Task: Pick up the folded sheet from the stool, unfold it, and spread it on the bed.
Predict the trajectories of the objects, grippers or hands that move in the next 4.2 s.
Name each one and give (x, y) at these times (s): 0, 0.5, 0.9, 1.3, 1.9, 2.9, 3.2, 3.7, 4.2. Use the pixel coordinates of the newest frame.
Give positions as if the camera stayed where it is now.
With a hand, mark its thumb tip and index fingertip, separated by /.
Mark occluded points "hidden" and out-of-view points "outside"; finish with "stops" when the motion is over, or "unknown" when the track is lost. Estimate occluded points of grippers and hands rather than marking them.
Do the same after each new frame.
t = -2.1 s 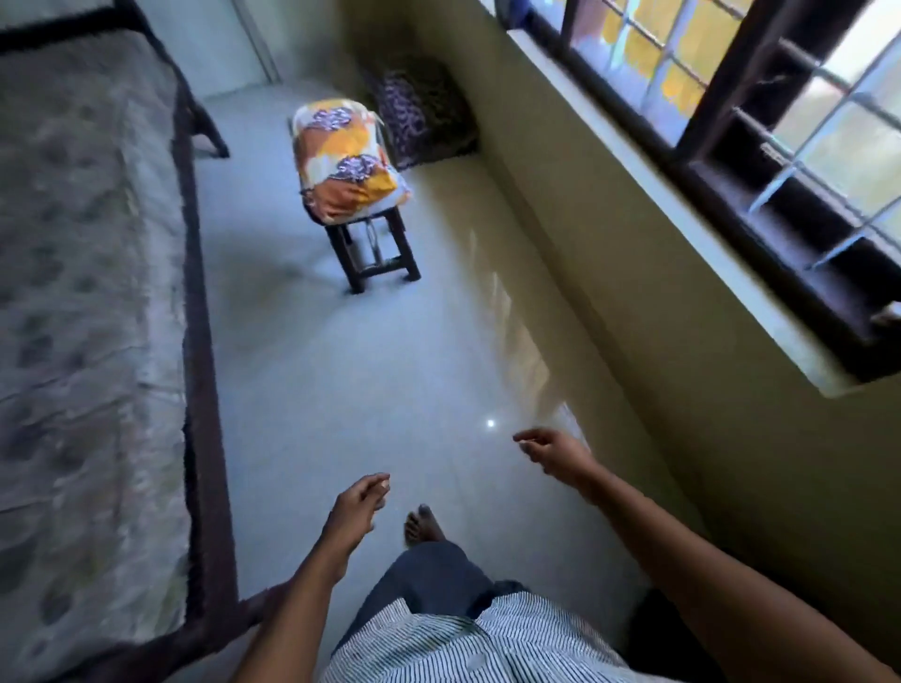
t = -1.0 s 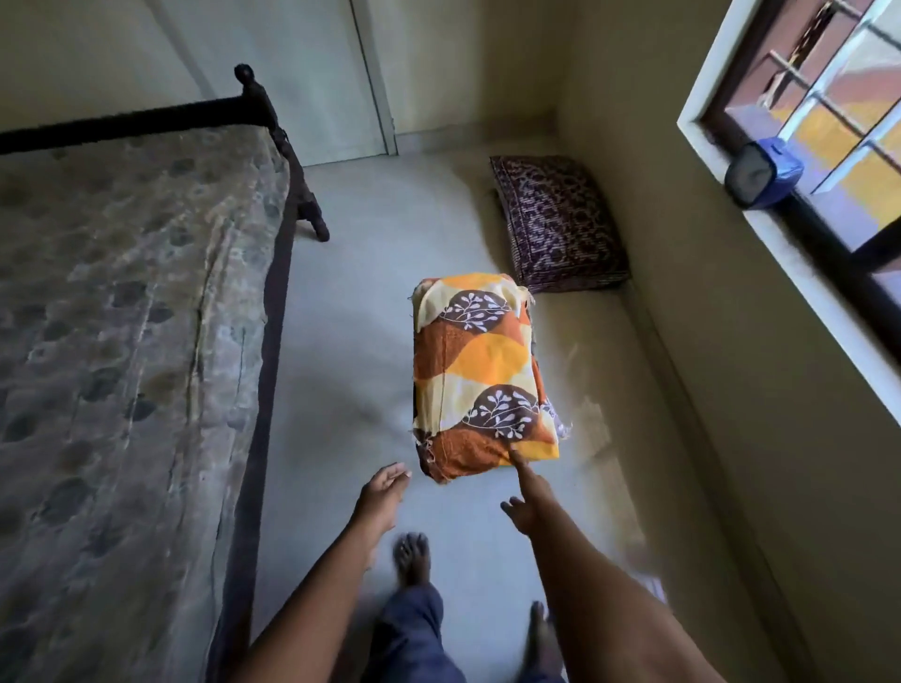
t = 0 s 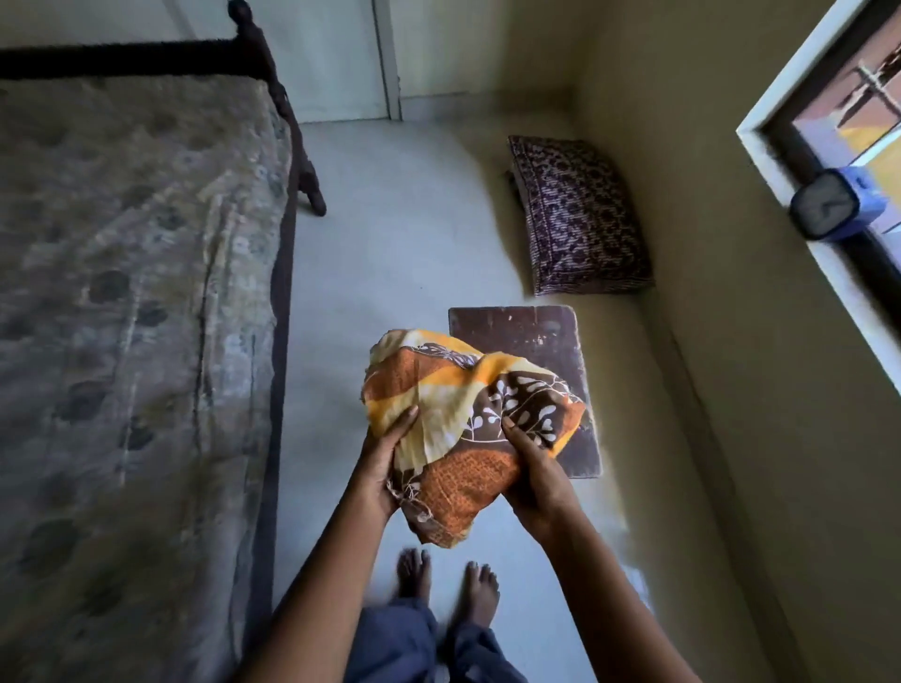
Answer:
orange and brown patterned sheet: (465, 423) (121, 385) (126, 406) (144, 412) stops
dark wooden stool: (535, 359) (535, 359) (535, 359) (519, 394) (588, 430) (701, 468) (701, 468) (701, 468) hidden
left hand: (432, 411)/(426, 402) (5, 423)/(27, 413) (160, 486)/(162, 489) (434, 429)/(417, 424) (592, 449)/(562, 434) (606, 537)/(604, 525) (356, 460)/(367, 451) (92, 400)/(99, 387) (83, 354)/(45, 367)
right hand: (499, 427)/(487, 420) (115, 395)/(133, 389) (259, 444)/(264, 428) (538, 416)/(568, 416) (676, 469)/(678, 490) (691, 632)/(686, 620) (473, 501)/(466, 496) (173, 362)/(185, 363) (111, 405)/(105, 388)

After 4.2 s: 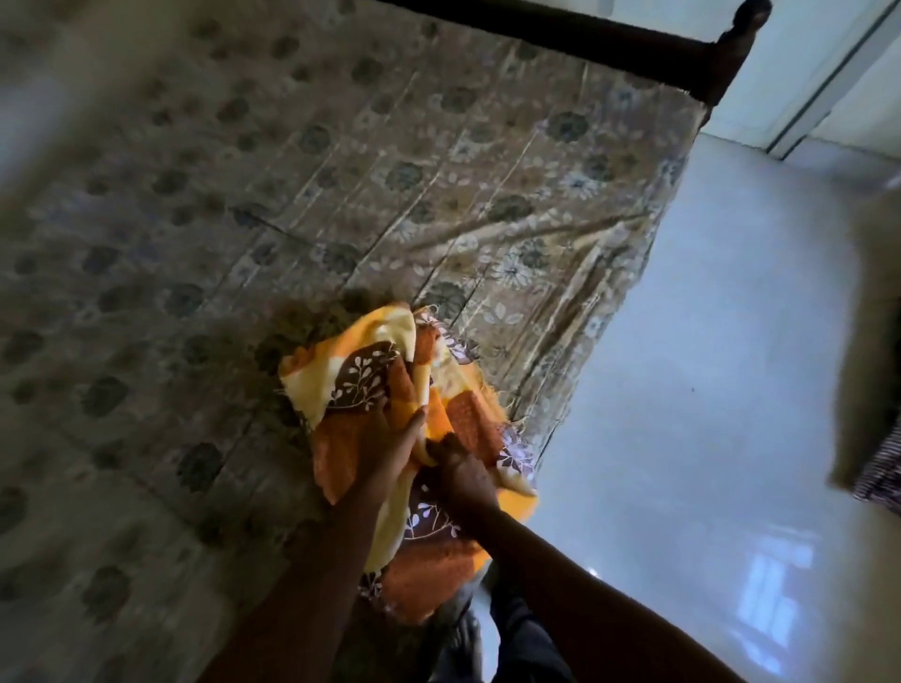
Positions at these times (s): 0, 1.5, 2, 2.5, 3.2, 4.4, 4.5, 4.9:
orange and brown patterned sheet: (408, 437) hidden (371, 455) (387, 477) (410, 490) outside outside outside

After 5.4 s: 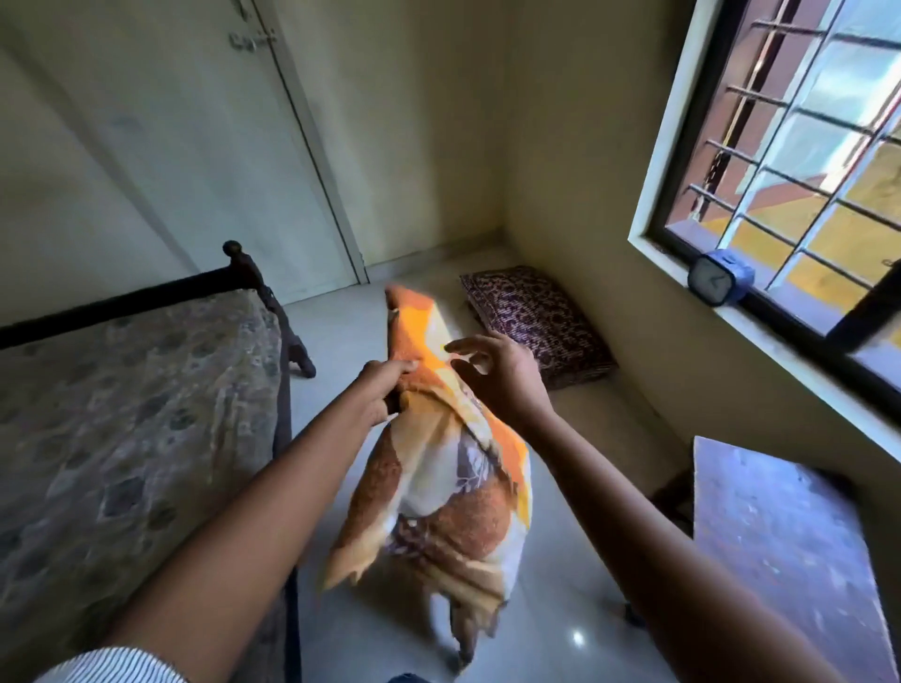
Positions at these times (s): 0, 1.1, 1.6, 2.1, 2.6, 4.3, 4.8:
orange and brown patterned sheet: (443, 472) (351, 250) (324, 184) (243, 153) (155, 177) (194, 317) (176, 325)
left hand: (417, 366)/(415, 372) (309, 223)/(308, 221) (288, 141)/(302, 140) (187, 125)/(196, 122) (93, 160)/(98, 160) (168, 306)/(163, 299) unknown
right hand: (453, 364)/(447, 348) (343, 179)/(337, 172) (337, 137)/(335, 129) (236, 114)/(233, 114) (147, 138)/(147, 141) (214, 296)/(223, 287) unknown

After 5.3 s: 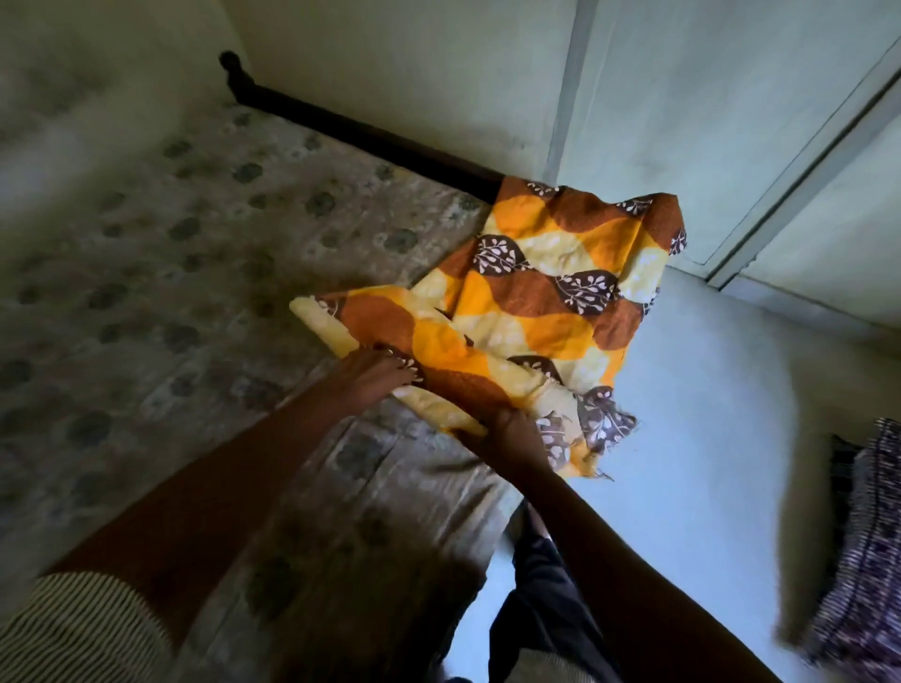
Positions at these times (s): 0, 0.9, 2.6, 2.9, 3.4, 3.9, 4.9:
orange and brown patterned sheet: (514, 331) (463, 386) (338, 552) (318, 575) outside outside outside
left hand: (381, 400)/(386, 401) (434, 449)/(452, 431) outside/(270, 655) (250, 648)/(303, 612) outside outside outside
right hand: (438, 454)/(456, 424) (492, 442)/(520, 412) (365, 648)/(399, 603) outside outside outside outside

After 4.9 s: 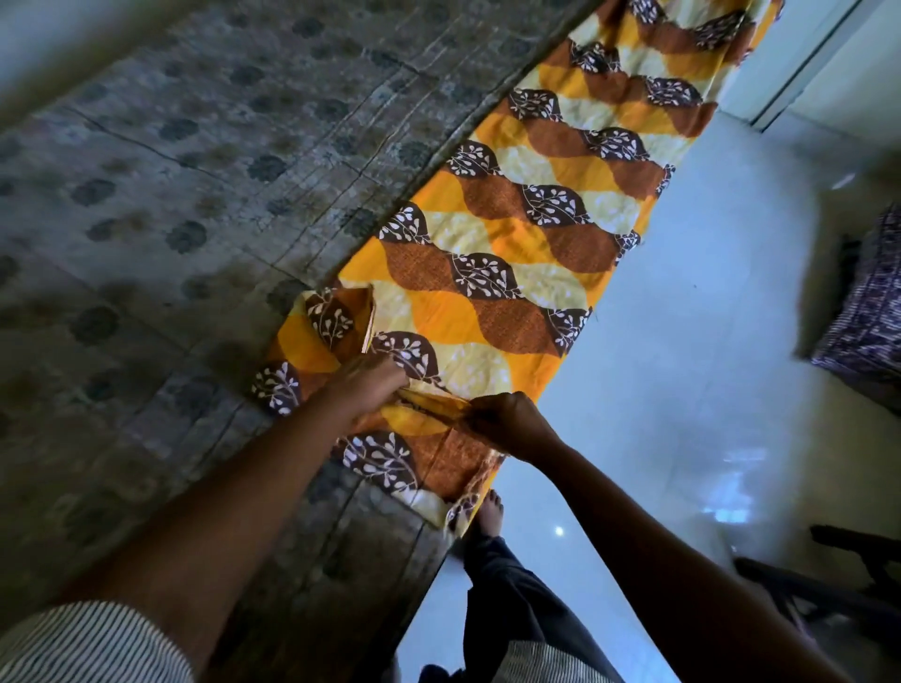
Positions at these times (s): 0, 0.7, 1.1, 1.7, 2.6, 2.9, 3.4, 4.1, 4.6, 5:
orange and brown patterned sheet: (521, 246) (380, 544) outside outside outside outside outside (270, 538) (234, 515) outside
left hand: (399, 389)/(396, 391) outside outside outside outside outside outside (141, 592)/(162, 591) (93, 581)/(110, 570) outside
right hand: (467, 419)/(463, 414) outside outside outside outside outside outside outside outside outside

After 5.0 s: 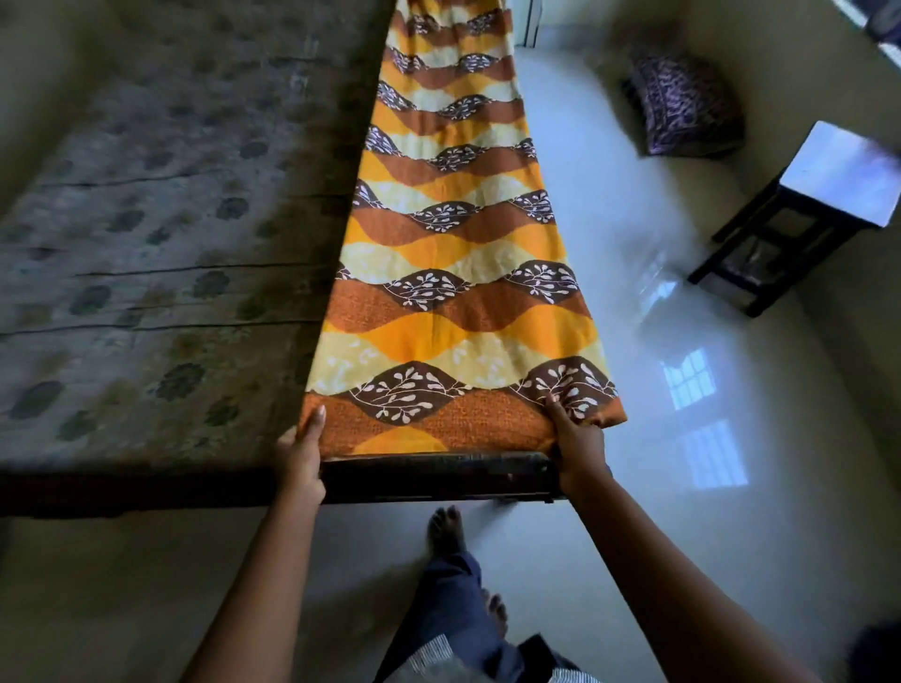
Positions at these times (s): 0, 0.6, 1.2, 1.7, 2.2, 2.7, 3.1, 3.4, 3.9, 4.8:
orange and brown patterned sheet: (453, 225) (459, 301) (471, 283) (509, 269) (495, 275) (456, 269) (355, 259) (283, 258) (255, 272) (360, 269)
left hand: (324, 407)/(325, 413) (337, 521)/(334, 526) (466, 557)/(477, 547) (578, 487)/(563, 482) (514, 482)/(571, 453) (431, 385)/(452, 381) (232, 355)/(265, 340) (120, 376)/(157, 360) (132, 426)/(157, 412) (465, 461)/(476, 452)
right hand: (547, 392)/(554, 408) (547, 516)/(554, 523) (592, 582)/(587, 569) (585, 523)/(591, 522) (553, 529)/(549, 503) (450, 481)/(447, 472) (245, 430)/(249, 425) (102, 443)/(114, 433) (169, 467)/(175, 454) (561, 484)/(584, 513)

